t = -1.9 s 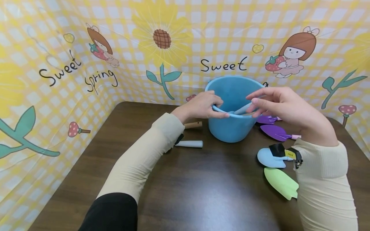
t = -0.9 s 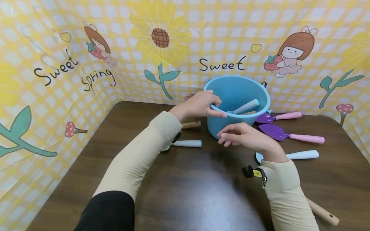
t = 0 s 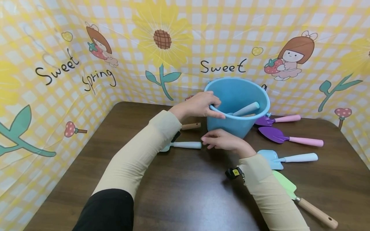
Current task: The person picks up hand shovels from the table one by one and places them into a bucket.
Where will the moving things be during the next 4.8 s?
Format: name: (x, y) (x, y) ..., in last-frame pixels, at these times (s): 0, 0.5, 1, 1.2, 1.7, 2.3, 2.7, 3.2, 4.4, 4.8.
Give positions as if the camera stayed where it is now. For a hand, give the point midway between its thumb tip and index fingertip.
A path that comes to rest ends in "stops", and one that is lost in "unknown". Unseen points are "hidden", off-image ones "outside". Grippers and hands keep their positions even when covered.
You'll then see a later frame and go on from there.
light blue shovel with pale handle: (177, 145) (177, 145) (176, 145) (177, 145) (176, 147) (181, 148) (183, 150) (186, 150) (207, 152) (216, 151)
right hand: (197, 139) (194, 137) (190, 141) (190, 143) (189, 149) (196, 149) (197, 149) (199, 150) (222, 151) (233, 149)

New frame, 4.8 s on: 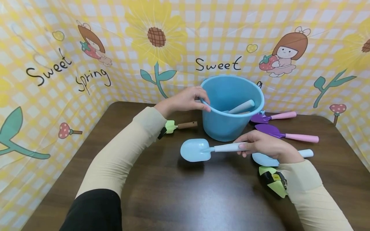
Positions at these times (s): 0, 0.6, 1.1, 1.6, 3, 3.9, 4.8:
light blue shovel with pale handle: (212, 149) (227, 138) (240, 112) (245, 87) (229, 94) (228, 102) (229, 103)
right hand: (229, 147) (246, 138) (259, 117) (265, 90) (238, 84) (232, 89) (232, 90)

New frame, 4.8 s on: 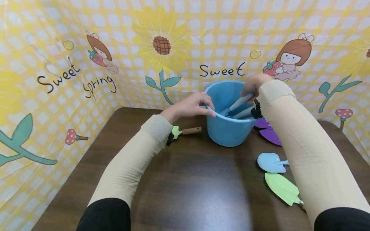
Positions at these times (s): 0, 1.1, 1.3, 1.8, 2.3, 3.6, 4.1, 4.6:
right hand: (236, 95) (237, 91) (237, 86) (238, 82) (234, 114) (190, 133) (191, 133) (188, 136)

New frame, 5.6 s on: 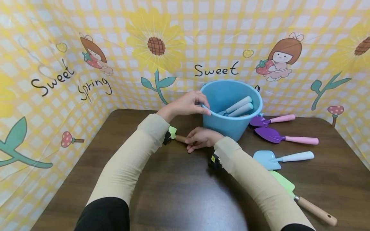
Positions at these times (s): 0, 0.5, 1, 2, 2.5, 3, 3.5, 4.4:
green shovel with wooden handle: (175, 137) (176, 139) (178, 149) (202, 156) (232, 147) (247, 118) (251, 98) (231, 94)
blue plastic bucket: (230, 113) (230, 113) (230, 113) (229, 113) (227, 113) (225, 113) (223, 114) (221, 115)
right hand: (180, 141) (182, 142) (187, 146) (212, 152) (243, 145) (261, 120) (264, 100) (238, 87)

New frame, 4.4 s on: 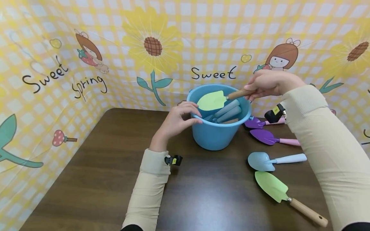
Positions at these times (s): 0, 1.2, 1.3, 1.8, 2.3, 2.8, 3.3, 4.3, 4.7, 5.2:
green shovel with wooden handle: (227, 98) (211, 114) stops
right hand: (235, 90) (212, 100) (213, 101) (217, 92) (234, 83) (274, 104) (295, 135) (290, 182) (287, 188) (288, 197)

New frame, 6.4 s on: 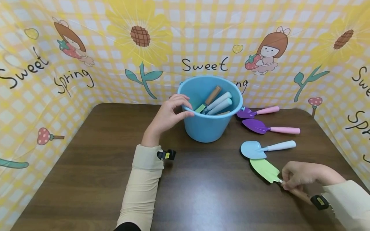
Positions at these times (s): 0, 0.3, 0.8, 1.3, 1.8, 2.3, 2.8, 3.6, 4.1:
green shovel with wooden handle: (280, 181) (279, 178) (278, 174) (279, 170) (279, 170) (277, 167) (279, 163) (287, 151) (291, 142)
right hand: (279, 185) (277, 181) (276, 179) (277, 176) (277, 175) (276, 171) (280, 166) (287, 154) (290, 148)

